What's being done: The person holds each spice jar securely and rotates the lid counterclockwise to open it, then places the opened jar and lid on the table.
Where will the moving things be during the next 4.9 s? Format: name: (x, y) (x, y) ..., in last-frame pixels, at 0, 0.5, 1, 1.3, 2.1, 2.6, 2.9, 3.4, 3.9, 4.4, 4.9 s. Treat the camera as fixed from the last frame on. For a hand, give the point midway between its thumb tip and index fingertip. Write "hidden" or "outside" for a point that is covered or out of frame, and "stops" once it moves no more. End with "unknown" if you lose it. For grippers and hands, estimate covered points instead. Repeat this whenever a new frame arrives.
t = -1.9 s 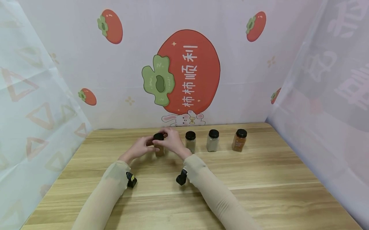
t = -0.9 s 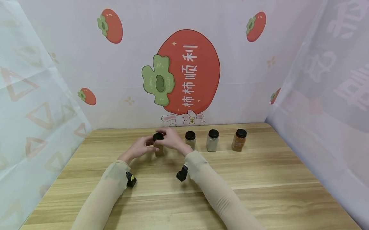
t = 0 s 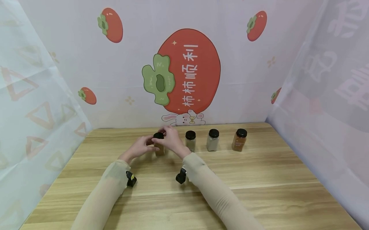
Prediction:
black spice jar lid: (159, 135) (158, 135) (159, 136) (159, 136) (159, 134) (159, 133) (160, 133) (161, 133) (162, 134) (163, 136) (165, 141)
right hand: (155, 137) (154, 136) (154, 137) (154, 137) (154, 135) (155, 134) (156, 134) (158, 134) (159, 134) (161, 137) (163, 142)

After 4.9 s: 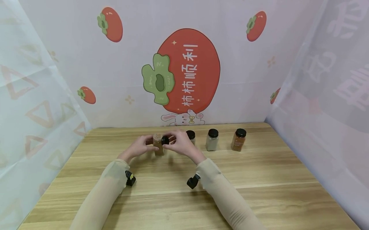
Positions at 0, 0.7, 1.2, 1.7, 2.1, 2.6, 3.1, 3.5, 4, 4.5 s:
black spice jar lid: (165, 141) (165, 147) (165, 152) (164, 156) (164, 158) (163, 160) (162, 162) (160, 165) (159, 169) (158, 170)
right hand: (162, 141) (163, 147) (163, 152) (162, 156) (161, 159) (159, 161) (158, 165) (158, 168) (156, 172) (155, 173)

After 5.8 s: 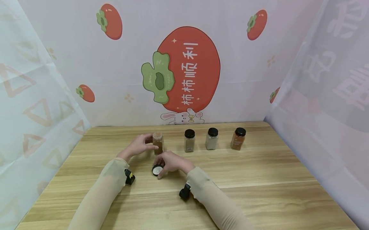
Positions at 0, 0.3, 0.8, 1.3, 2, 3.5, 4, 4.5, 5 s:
left hand: (158, 143) (158, 142) (158, 142) (158, 142) (157, 143) (154, 153) (167, 153) (177, 148) (181, 142)
right hand: (155, 173) (155, 173) (156, 172) (156, 172) (159, 171) (180, 160) (191, 155) (196, 146) (197, 139)

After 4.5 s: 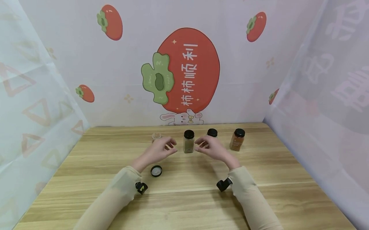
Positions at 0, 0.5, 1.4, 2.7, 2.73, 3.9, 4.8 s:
left hand: (176, 148) (181, 143) (186, 140) stops
right hand: (196, 147) (197, 140) (190, 134) (185, 133) stops

